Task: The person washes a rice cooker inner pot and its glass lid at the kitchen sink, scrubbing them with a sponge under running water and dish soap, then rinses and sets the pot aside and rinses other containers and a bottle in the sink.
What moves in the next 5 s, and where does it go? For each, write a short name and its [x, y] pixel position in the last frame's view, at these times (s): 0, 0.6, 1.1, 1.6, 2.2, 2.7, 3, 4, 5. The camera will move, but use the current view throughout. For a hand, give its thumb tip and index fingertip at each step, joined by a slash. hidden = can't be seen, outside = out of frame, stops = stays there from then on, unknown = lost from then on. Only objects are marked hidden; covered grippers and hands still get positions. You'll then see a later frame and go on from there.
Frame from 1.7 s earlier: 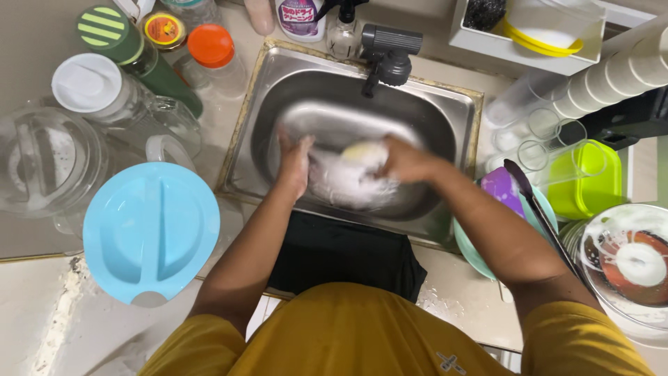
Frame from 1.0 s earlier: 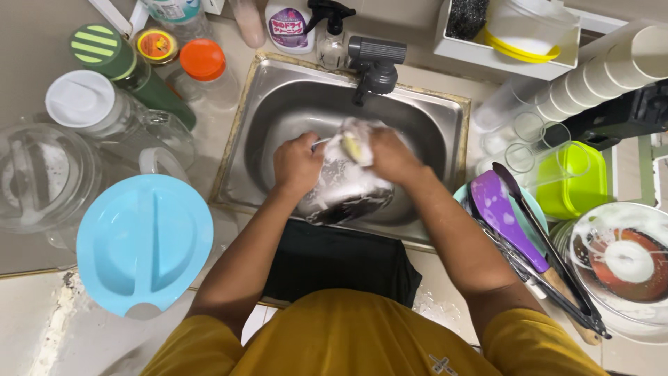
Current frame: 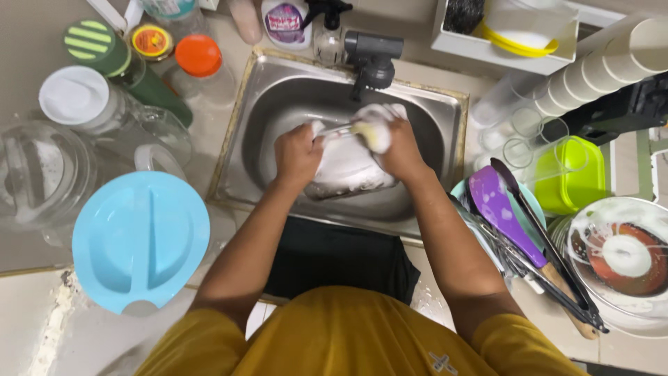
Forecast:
metal rice cooker inner pot: [350, 162] [340, 159] [342, 165] [339, 154] [321, 131] [319, 141] [315, 132] [333, 156] [352, 166]
yellow sponge: [371, 134] [360, 122] [345, 125] [391, 128] [323, 157] [308, 128] [356, 151] [341, 129] [394, 138]
left hand: [320, 134]/[314, 132] [319, 146]/[329, 136] [321, 153]/[326, 144] [284, 156]/[291, 149] [288, 153]/[288, 142] [279, 146]/[290, 139] [269, 144]/[293, 132] [326, 148]/[326, 146] [311, 143]/[307, 140]
right hand: [374, 135]/[369, 121] [350, 152]/[370, 128] [353, 151]/[354, 147] [400, 131]/[382, 134] [319, 188]/[312, 170] [309, 159]/[305, 149] [353, 168]/[350, 159] [357, 144]/[341, 119] [392, 133]/[380, 131]

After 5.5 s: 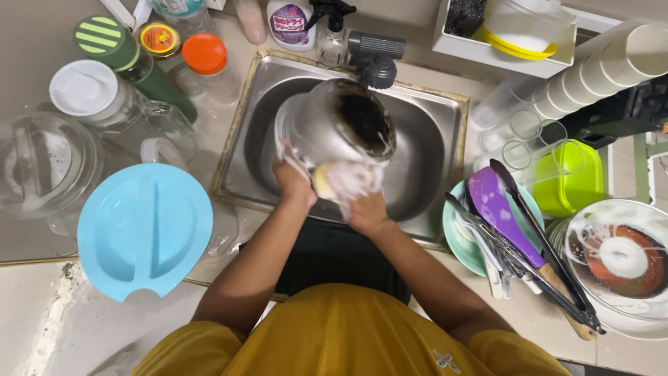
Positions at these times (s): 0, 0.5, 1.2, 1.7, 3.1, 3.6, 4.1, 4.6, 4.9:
metal rice cooker inner pot: [336, 131] [346, 142] [333, 136] [336, 148] [389, 160] [418, 158] [425, 147] [509, 184] [558, 187]
yellow sponge: [327, 182] [399, 158] [398, 151] [363, 160] [418, 158] [522, 26] hidden hidden hidden
glass lid with white knob: [621, 256] [621, 256] [621, 256] [621, 256] [621, 256] [621, 256] [636, 243] [638, 250] outside
left hand: [286, 141]/[296, 142] [321, 155]/[317, 145] [296, 162]/[266, 143] [302, 172]/[286, 140] [346, 174]/[339, 140] [374, 170]/[368, 131] [374, 166]/[372, 120] [445, 201]/[451, 141] [497, 213]/[494, 152]
right hand: [337, 193]/[335, 167] [403, 130]/[382, 132] [380, 160]/[380, 157] [374, 154]/[380, 148] [432, 147]/[430, 136] [523, 23]/[529, 13] [635, 214]/outside outside outside

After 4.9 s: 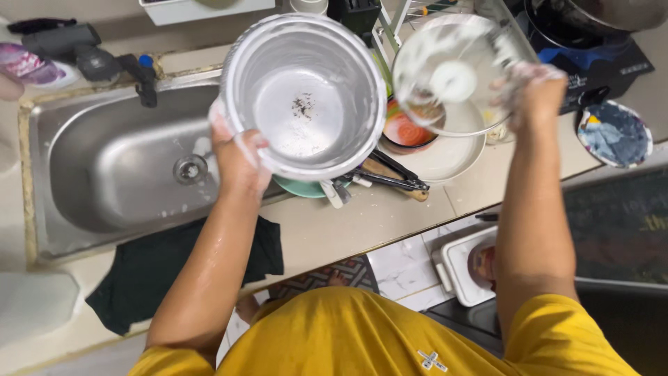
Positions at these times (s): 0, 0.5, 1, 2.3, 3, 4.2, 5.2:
metal rice cooker inner pot: [303, 98] [398, 93] [427, 102] [480, 109] [435, 132] [442, 132] [442, 132]
glass lid with white knob: [456, 76] [433, 81] [439, 100] [484, 108] [436, 128] stops
rainbow-striped bowl stack: [411, 123] hidden hidden [353, 72] [368, 56] [307, 132] [317, 136]
left hand: [266, 144]/[234, 93] [354, 128]/[340, 97] [387, 127]/[380, 95] [326, 88]/[318, 66] [339, 64]/[327, 44] [285, 139]/[271, 135] [138, 172]/[132, 172]
right hand: [519, 68]/[511, 70] [496, 41]/[488, 45] [500, 78]/[494, 84] [540, 113]/[534, 107] [481, 122]/[483, 117] [323, 132]/[339, 108] [172, 155]/[169, 148]

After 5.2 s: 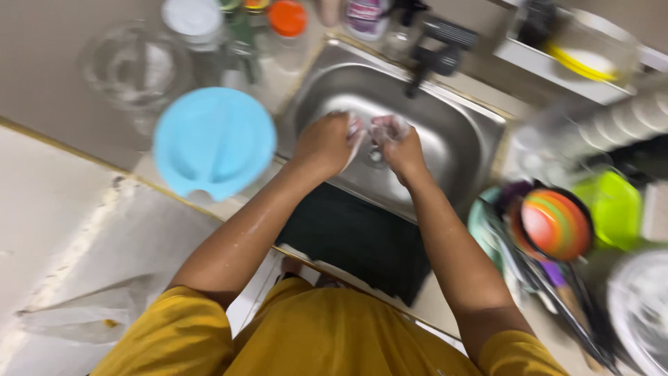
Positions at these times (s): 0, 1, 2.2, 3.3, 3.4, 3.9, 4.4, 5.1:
pitcher with blue lid: [214, 143] [299, 83] [359, 94] stops
clear jar with orange lid: [287, 27] [287, 27] [230, 18] [241, 56] [241, 56] [241, 56] [241, 56] [339, 159]
plastic water bottle with teal label: hidden hidden outside outside outside outside [277, 55] [292, 88]
small jar with yellow lid: [256, 4] [256, 4] [256, 4] [256, 4] [256, 4] hidden hidden [276, 104]
left hand: [359, 133]/[352, 129] [279, 87]/[255, 61] [258, 49]/[233, 13] [206, 7]/outside [205, 6]/outside [193, 12]/outside [216, 12]/[201, 7] [293, 118]/[291, 105]
right hand: [375, 130]/[374, 123] [364, 97]/[369, 97] [292, 101]/[299, 65] outside outside outside [257, 53]/[262, 27] [307, 160]/[323, 147]

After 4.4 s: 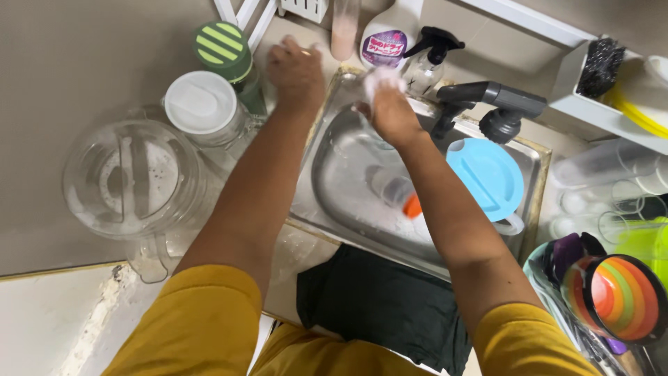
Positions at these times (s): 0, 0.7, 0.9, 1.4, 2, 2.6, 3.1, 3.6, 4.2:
clear jar with orange lid: [401, 196] [418, 220] [416, 219] [414, 221] [410, 225] hidden hidden hidden hidden
plastic water bottle with teal label: [381, 113] [381, 135] stops
small jar with yellow lid: hidden [359, 156] [363, 160] [372, 165] stops
green bottle with striped lid: [228, 59] [228, 59] [228, 59] [228, 59] [289, 119] [349, 176] [398, 211] [407, 203] [407, 193]
glass pitcher with white lid: [209, 115] [209, 115] [209, 115] [209, 115] [268, 136] [414, 200] [437, 228] [442, 220] [442, 220]
large clear plastic pitcher: [138, 184] [138, 184] [138, 184] [138, 184] [138, 184] [138, 184] [138, 184] [138, 184] [152, 174]
left hand: [317, 54]/[299, 45] [372, 168]/[372, 152] [376, 184]/[376, 160] [316, 111]/[295, 79] [269, 61]/[260, 59] [369, 147]/[370, 127] [403, 229]/[405, 191] [411, 226]/[406, 177] [126, 171]/[65, 149]
right hand: [356, 105]/[368, 78] [375, 208]/[392, 193] [371, 218]/[390, 204] [317, 156]/[316, 125] [282, 151]/[290, 160] [438, 215]/[433, 234] [465, 240]/[451, 249] [478, 210]/[494, 208] [207, 166]/[228, 128]

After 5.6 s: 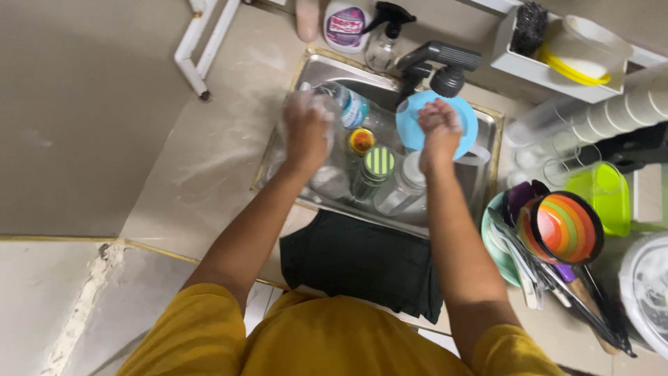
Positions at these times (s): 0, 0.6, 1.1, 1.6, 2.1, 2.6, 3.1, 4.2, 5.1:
large clear plastic pitcher: [311, 141] [307, 126] stops
clear drinking glass: [543, 175] [543, 175] [543, 175] [543, 175] [543, 175] [543, 175] [543, 175] hidden [421, 124]
black faucet handle: [407, 89] [402, 92] [391, 96] [393, 91] stops
left hand: [327, 120]/[325, 103] [404, 100]/[389, 98] [383, 92]/[389, 108] [398, 104]/[400, 103] [402, 106]/[407, 106] [430, 126]/[428, 127] [411, 107]/[406, 110] [422, 111]/[422, 114] [416, 110]/[413, 115]
right hand: [431, 113]/[434, 101] [402, 139]/[421, 104] [415, 137]/[437, 104] [410, 94]/[403, 96] [414, 105]/[408, 100] [436, 87]/[427, 80] [428, 118]/[429, 113] [569, 124]/[580, 107] [428, 102]/[426, 105]

